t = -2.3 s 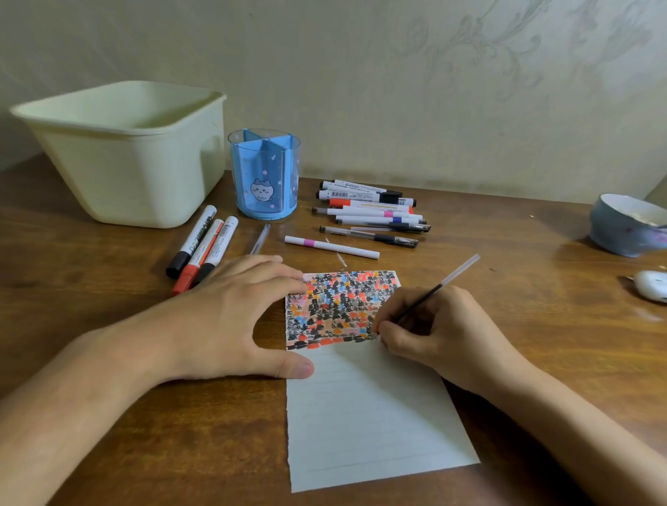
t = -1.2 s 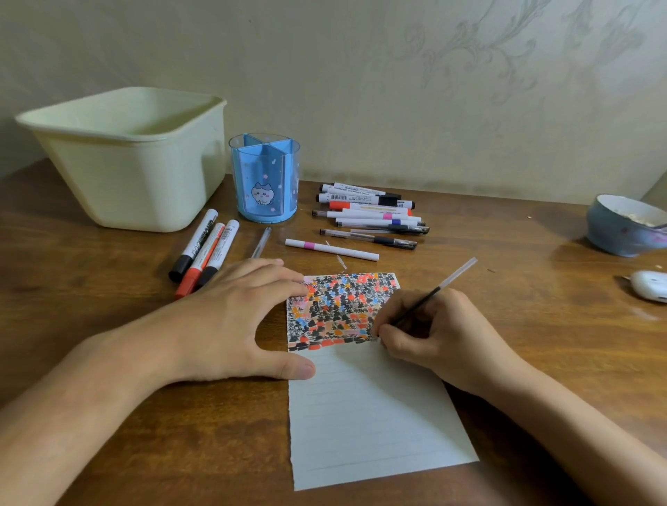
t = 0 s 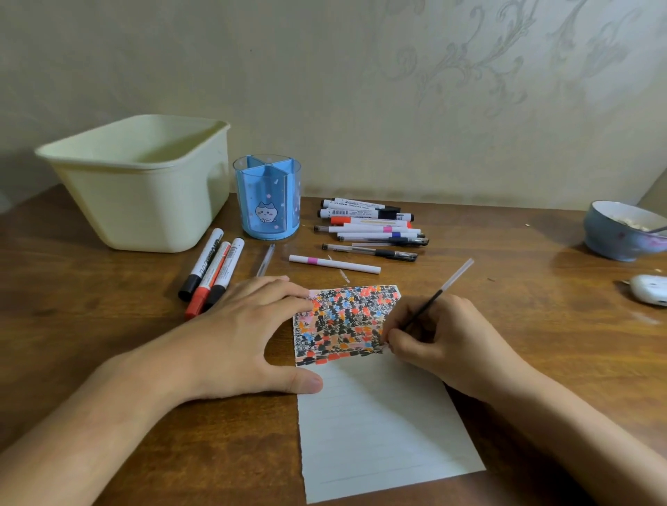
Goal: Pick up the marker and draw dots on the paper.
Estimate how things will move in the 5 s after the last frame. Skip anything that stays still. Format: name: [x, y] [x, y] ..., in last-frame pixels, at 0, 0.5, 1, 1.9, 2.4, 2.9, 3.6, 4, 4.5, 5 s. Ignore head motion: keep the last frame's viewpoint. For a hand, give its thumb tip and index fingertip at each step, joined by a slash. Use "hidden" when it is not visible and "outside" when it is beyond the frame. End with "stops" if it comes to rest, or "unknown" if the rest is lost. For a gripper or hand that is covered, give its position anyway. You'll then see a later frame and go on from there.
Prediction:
thin black pen refill: [431, 299] [353, 324] [330, 275] [152, 136] hidden hidden hidden hidden hidden hidden
white marker with pink band: [335, 264] [335, 264] [335, 264] [335, 264] [335, 264] [335, 264] [336, 261] [386, 274] [399, 306] [415, 302]
left hand: [330, 386]/[327, 295] [319, 311]/[345, 235] [278, 278]/[294, 263] [145, 138]/[152, 153] [278, 203]/[285, 188] [334, 307]/[328, 270] [311, 258]/[322, 250] [348, 289]/[364, 276] [370, 322]/[376, 311] [342, 300]/[340, 324]
right hand: [386, 334]/[380, 341] [341, 340]/[371, 379] [371, 304]/[376, 271] [382, 300]/[378, 294] [377, 297]/[370, 287] [395, 286]/[388, 264] [398, 289]/[388, 275] [403, 268]/[384, 281] [388, 282]/[370, 301] [404, 284]/[371, 304]

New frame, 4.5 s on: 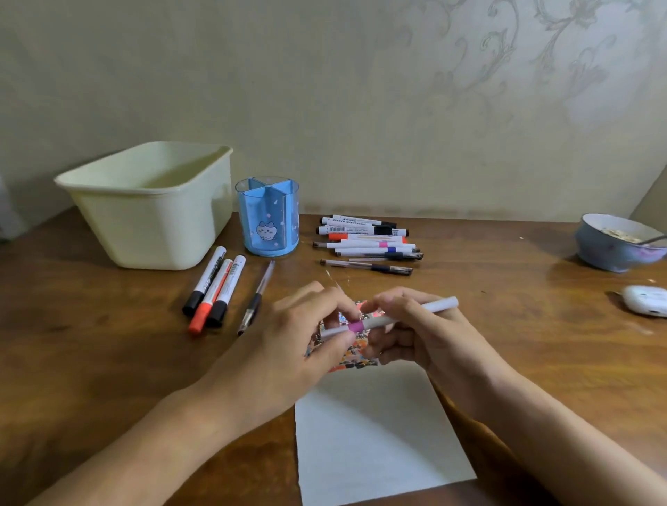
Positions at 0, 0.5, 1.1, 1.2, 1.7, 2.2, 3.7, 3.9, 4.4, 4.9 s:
white marker with pink band: [390, 318] [404, 315] [425, 316] [422, 317] [422, 316] [422, 317] [421, 318] [419, 320] [420, 321] [417, 297]
left hand: [361, 333]/[366, 323] [335, 313]/[333, 336] [344, 382]/[345, 308] [340, 412]/[342, 313] [333, 418]/[334, 318] [333, 415]/[333, 319] [333, 416]/[333, 317] [334, 414]/[335, 318] [334, 416]/[336, 317] [339, 413]/[337, 316]
right hand: [378, 296]/[361, 314] [393, 297]/[362, 317] [385, 338]/[382, 336] [383, 339]/[381, 339] [382, 344]/[384, 343] [383, 346]/[386, 348] [384, 347]/[386, 350] [380, 344]/[381, 348] [382, 350]/[385, 355] [377, 312]/[384, 308]

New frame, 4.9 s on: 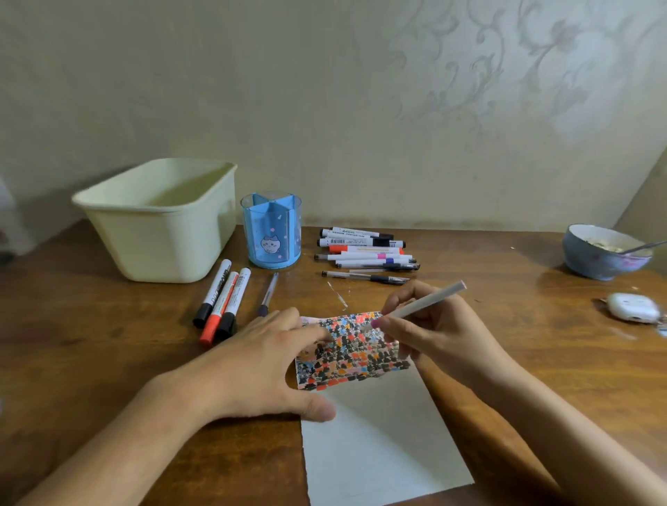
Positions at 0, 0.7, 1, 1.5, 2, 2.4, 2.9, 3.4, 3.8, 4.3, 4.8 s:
white marker with pink band: [415, 307] [366, 294] [367, 287] [346, 293] [343, 293] [338, 295] [334, 307] [196, 169] [188, 179] hidden hidden
left hand: [345, 416]/[340, 325] [287, 289]/[304, 277] [292, 297]/[303, 287] [298, 304]/[313, 290] [296, 306]/[310, 296] [290, 296]/[306, 281] [306, 307]/[308, 310] [190, 187]/[197, 174] [191, 177]/[196, 189] [273, 228]/[279, 221] [332, 365]/[331, 315]
right hand: [378, 321]/[384, 317] [364, 280]/[353, 296] [370, 271]/[364, 287] [357, 281]/[357, 289] [355, 287]/[352, 294] [351, 297]/[349, 300] [341, 308]/[339, 310] [337, 297]/[340, 271] [344, 300]/[335, 287] [370, 289]/[362, 280] [391, 293]/[391, 262]

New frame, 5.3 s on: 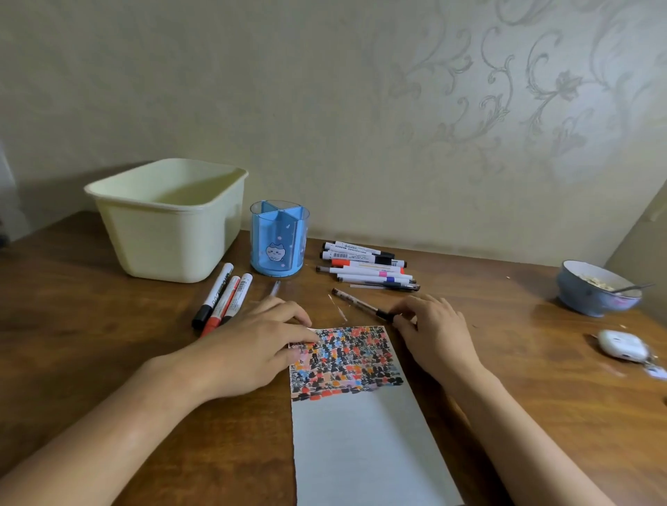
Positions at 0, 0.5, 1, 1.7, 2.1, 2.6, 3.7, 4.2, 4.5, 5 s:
clear gel pen with black grip: [364, 306] [359, 296] [391, 324] [387, 325] [405, 314] [441, 335] [438, 354] [435, 352] [431, 356] [430, 359]
left hand: [310, 346]/[331, 330] [307, 343]/[330, 327] [333, 345]/[342, 333] [331, 351]/[329, 339] [326, 323]/[328, 323] [329, 346]/[343, 332] [328, 361]/[347, 340] stops
right hand: [397, 311]/[388, 307] [365, 320]/[358, 325] [349, 323]/[349, 331] [361, 311]/[340, 329] [375, 302]/[352, 319] [387, 346]/[386, 353] [389, 377]/[387, 378] [388, 379]/[386, 380] [385, 382]/[382, 382] [383, 381]/[381, 383]

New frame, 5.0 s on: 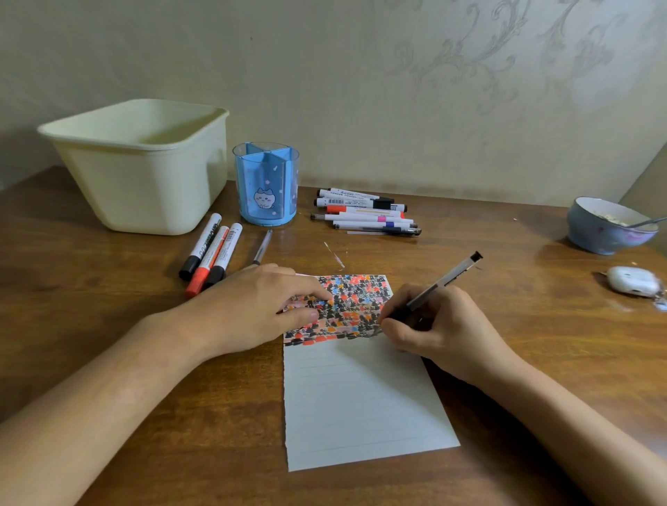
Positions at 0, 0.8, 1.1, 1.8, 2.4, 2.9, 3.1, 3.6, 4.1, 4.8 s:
clear gel pen with black grip: [431, 291] [433, 291] [432, 290] [433, 286] [433, 287] [435, 286] [435, 285] [433, 287] [439, 274] [416, 281]
left hand: [324, 307]/[343, 287] [325, 307]/[343, 287] [324, 307]/[343, 287] [325, 307]/[343, 288] [325, 308]/[343, 289] [325, 307]/[342, 289] [325, 308]/[343, 289] [326, 307]/[343, 288] [328, 309]/[345, 289] [335, 293]/[339, 287]
right hand: [382, 323]/[380, 325] [382, 322]/[380, 325] [382, 325]/[380, 325] [384, 319]/[383, 323] [383, 320]/[382, 324] [385, 322]/[384, 325] [384, 323]/[384, 325] [383, 323]/[383, 326] [384, 304]/[390, 298] [393, 282]/[390, 284]

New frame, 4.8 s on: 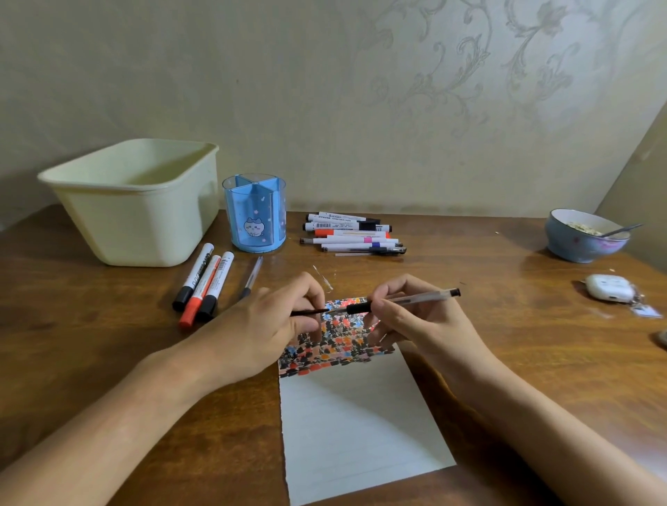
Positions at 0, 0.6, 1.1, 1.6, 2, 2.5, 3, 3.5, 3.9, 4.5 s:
clear gel pen with black grip: [396, 302] [368, 312] [365, 307] [269, 196] [142, 149] hidden hidden hidden hidden hidden
left hand: [321, 316]/[324, 311] [325, 317]/[333, 307] [320, 315]/[329, 316] [240, 218]/[246, 212] [139, 156]/[144, 161] [170, 160]/[173, 176] [294, 277]/[303, 266] [292, 310]/[313, 293] stops
right hand: [374, 304]/[372, 306] [370, 312]/[364, 315] [366, 306]/[364, 314] [326, 251]/[322, 242] [340, 275]/[331, 278] [346, 274]/[337, 273] [378, 263]/[369, 253] [397, 270]/[395, 243] [391, 274]/[387, 242] [393, 267]/[385, 249]

